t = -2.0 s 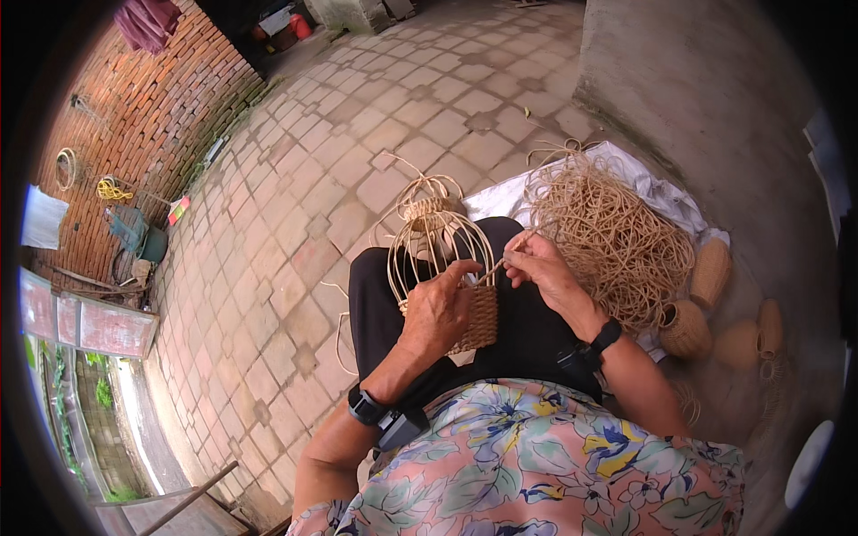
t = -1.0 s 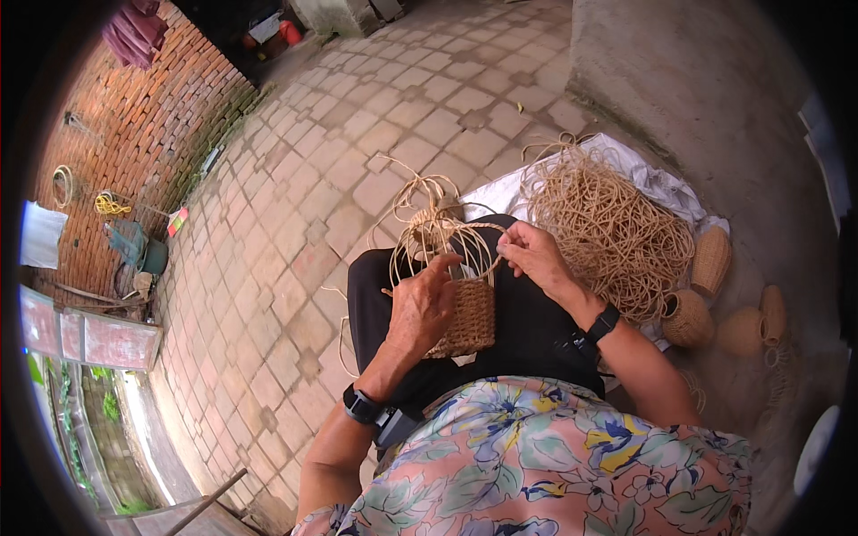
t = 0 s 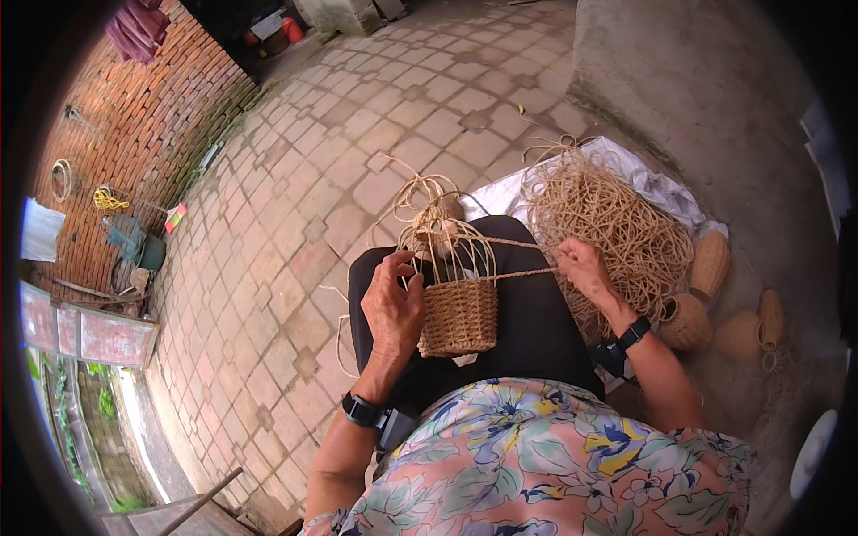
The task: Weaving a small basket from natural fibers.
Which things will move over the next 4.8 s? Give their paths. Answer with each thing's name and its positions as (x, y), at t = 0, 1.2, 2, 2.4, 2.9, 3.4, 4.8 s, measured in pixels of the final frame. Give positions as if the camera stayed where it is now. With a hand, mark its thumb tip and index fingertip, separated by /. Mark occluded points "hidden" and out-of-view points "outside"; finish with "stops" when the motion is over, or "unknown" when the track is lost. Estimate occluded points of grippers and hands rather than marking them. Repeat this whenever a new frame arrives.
partly woven basket: (454, 287) (450, 294) (467, 290) (468, 289) (472, 288) (474, 291) (452, 308)
twisted fiber strand: (536, 269) (511, 278) (556, 299) (544, 295) (512, 281) (560, 291) (501, 311)
left hand: (417, 277)/(411, 259) (420, 288)/(412, 278) (455, 272)/(462, 262) (455, 273)/(462, 263) (460, 271)/(465, 266) (458, 275)/(464, 265) (413, 299)/(408, 291)
right hand: (555, 256)/(560, 259) (545, 262)/(544, 251) (564, 250)/(572, 233) (558, 262)/(564, 262) (473, 227)/(480, 214) (671, 273)/(675, 275) (457, 248)/(455, 237)

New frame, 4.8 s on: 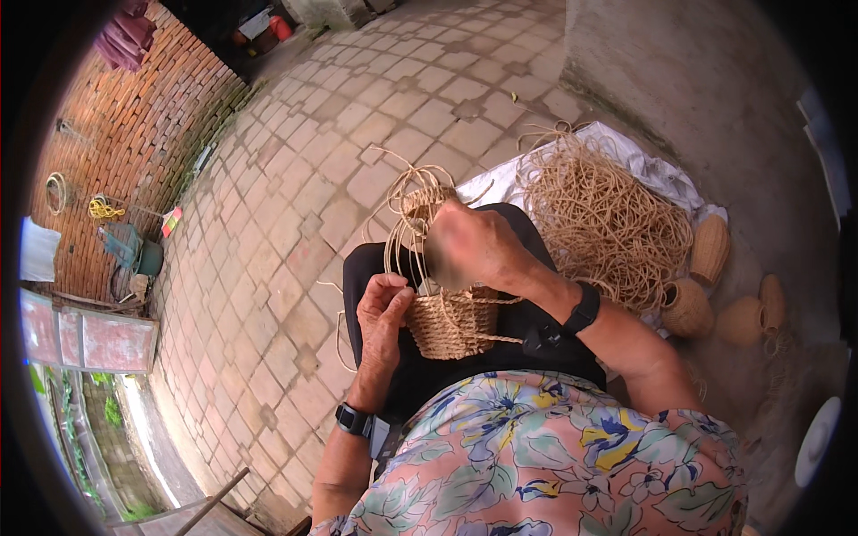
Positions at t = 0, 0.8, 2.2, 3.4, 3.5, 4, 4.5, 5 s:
partly woven basket: (449, 299) (446, 291) (452, 281) (448, 299) (448, 298) (443, 298) (440, 306) (444, 296)
twisted fiber strand: (499, 301) (538, 289) (539, 277) (525, 263) (529, 257) (473, 218) (460, 230) (467, 241)
left hand: (409, 291)/(404, 283) (400, 287)/(387, 282) (423, 281)/(422, 263) (427, 307)/(436, 302) (427, 307)/(438, 300) (427, 295)/(430, 291) stops
right hand: (452, 238)/(450, 227) (534, 237)/(539, 248) (557, 252)/(556, 258) (516, 274)/(530, 286) (518, 273)/(532, 285) (457, 292)/(461, 282) (446, 287)/(448, 276) (462, 274)/(471, 260)

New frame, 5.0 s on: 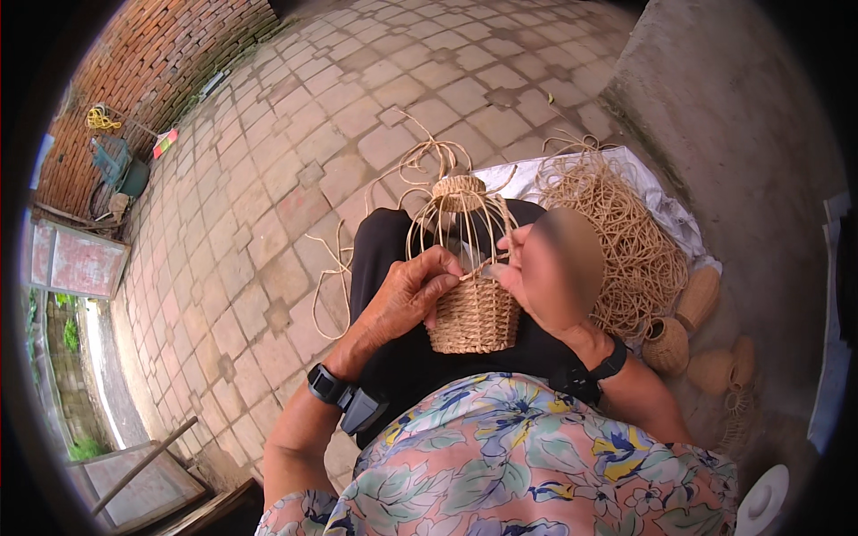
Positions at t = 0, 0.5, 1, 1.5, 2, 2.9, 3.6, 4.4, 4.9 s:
twisted fiber strand: (508, 234) (559, 238) (553, 248) (553, 247) (568, 242) (532, 187) (474, 337) (553, 265) (586, 280)
left hand: (454, 279)/(454, 277) (459, 275)/(460, 269) (457, 264)/(452, 264) (441, 244)/(447, 228) (458, 252)/(461, 237) (468, 268)/(450, 266) (451, 256)/(443, 263) (429, 260)/(423, 271) (427, 255)/(419, 269)
right hand: (495, 267)/(507, 255) (553, 243)/(538, 244) (539, 255)/(536, 264) (535, 261)/(539, 272) (599, 250)/(588, 263) (472, 222)/(475, 216) (505, 232)/(515, 228) (547, 215)/(561, 186) (625, 270)/(628, 273)

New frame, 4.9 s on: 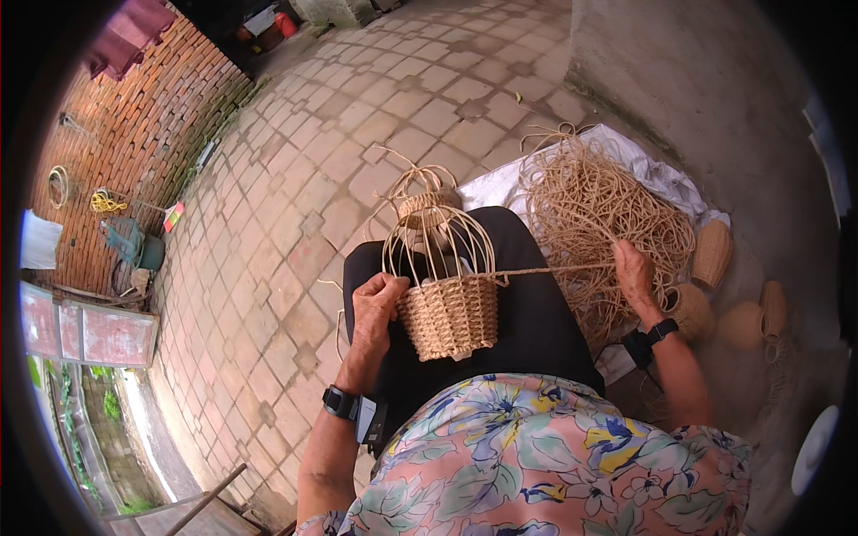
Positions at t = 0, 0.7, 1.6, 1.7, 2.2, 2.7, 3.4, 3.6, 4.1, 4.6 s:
partly woven basket: (445, 287) (465, 290) (443, 296) (442, 296) (442, 293) (448, 293) (448, 298) (444, 298) (457, 286) (446, 292)
twisted fiber strand: (576, 268) (498, 269) (545, 285) (545, 286) (464, 280) (486, 295) (494, 189) (495, 187) (470, 232) (462, 200)
left hand: (404, 279)/(399, 294) (459, 295)/(474, 269) (418, 292)/(419, 295) (416, 292)/(419, 295) (408, 289)/(414, 295) (415, 297)/(418, 295) (431, 292)/(421, 294) (420, 289)/(410, 280) (440, 282)/(446, 267) (422, 281)/(420, 272)
right hand: (614, 248)/(618, 250) (503, 279)/(509, 267) (456, 277)/(462, 262) (461, 268)/(461, 256) (476, 275)/(470, 263) (502, 286)/(506, 277) (434, 252)/(432, 245) (440, 260)/(434, 244) (469, 228)/(473, 230) (449, 235)/(452, 229)

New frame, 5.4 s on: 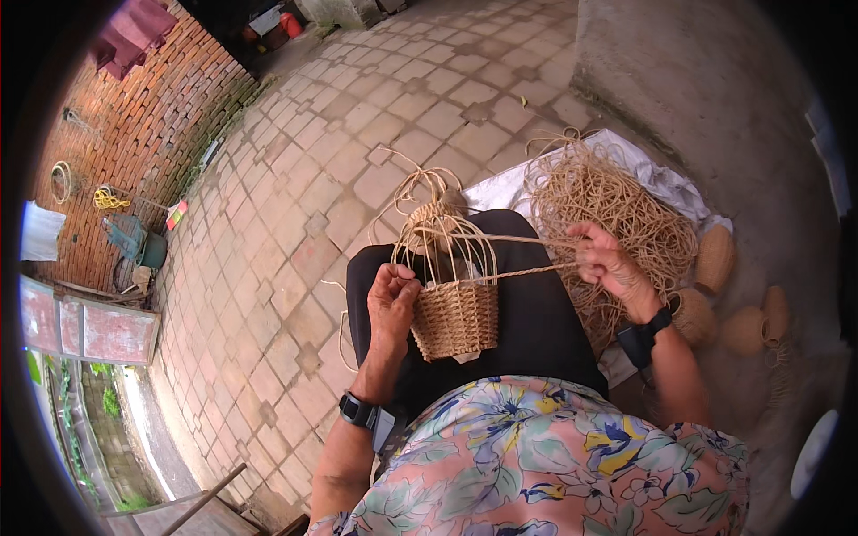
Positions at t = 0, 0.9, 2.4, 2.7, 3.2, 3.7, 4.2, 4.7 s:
twisted fiber strand: (543, 268) (507, 277) hidden hidden hidden hidden hidden hidden
twisted fiber strand: hidden hidden (649, 203) (693, 83) (555, 156) (577, 192) (456, 274) (485, 299)
left hand: (416, 282)/(411, 277) (443, 285)/(442, 269) (463, 218)/(451, 190) (456, 228)/(446, 196) (359, 247)/(368, 273) (251, 291)/(261, 306) (443, 270)/(448, 287) (458, 316)/(457, 317)
right hand: (585, 255)/(572, 235) (515, 278)/(514, 250) (655, 195)/(657, 205) (754, 89)/(735, 81) (678, 127)/(678, 130) (774, 163)/(778, 161) (479, 274)/(473, 262) (514, 301)/(507, 281)

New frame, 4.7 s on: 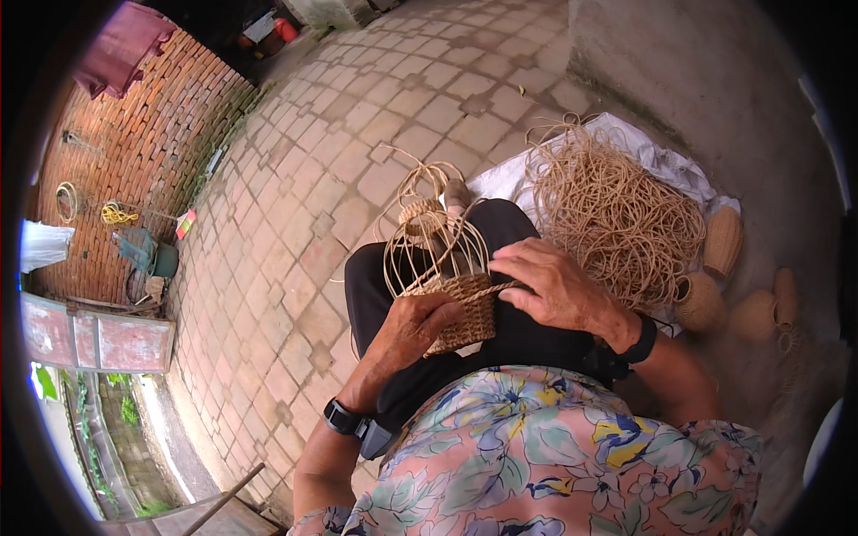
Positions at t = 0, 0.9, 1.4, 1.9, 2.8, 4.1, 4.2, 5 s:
partly woven basket: (445, 283) (466, 288) (464, 293) (481, 300) (450, 298) (448, 304) (449, 304) (455, 296)
twisted fiber strand: (483, 291) (545, 271) (507, 261) (510, 307) (523, 271) (498, 214) (497, 214) (477, 198)
left hand: (456, 309)/(457, 310) (399, 297)/(391, 292) (396, 320)/(391, 318) (450, 342)/(439, 335) (388, 279)/(390, 284) (389, 289)/(391, 294) (390, 289)/(392, 293) (444, 289)/(414, 278)
right hand: (512, 292)/(503, 272) (560, 271)/(564, 270) (563, 276)/(558, 268) (574, 279)/(571, 270) (537, 278)/(536, 273) (506, 270)/(501, 264) (508, 273)/(497, 267) (483, 257)/(479, 251)

